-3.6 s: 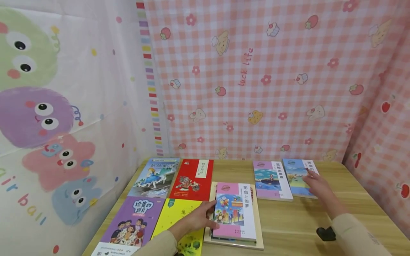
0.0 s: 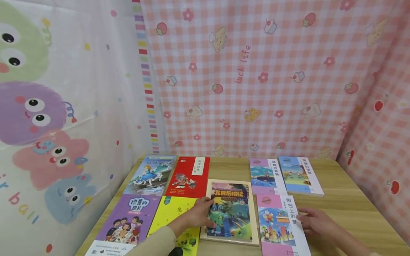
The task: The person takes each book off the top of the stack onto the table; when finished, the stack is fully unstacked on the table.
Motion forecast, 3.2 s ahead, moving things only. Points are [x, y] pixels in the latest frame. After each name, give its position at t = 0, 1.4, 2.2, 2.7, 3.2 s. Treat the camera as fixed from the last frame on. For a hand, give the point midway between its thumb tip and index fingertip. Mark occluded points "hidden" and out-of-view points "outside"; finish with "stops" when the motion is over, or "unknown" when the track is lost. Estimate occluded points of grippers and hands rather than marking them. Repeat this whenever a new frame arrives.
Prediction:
right hand: [291, 209] [248, 200] [246, 198] [248, 195] unknown

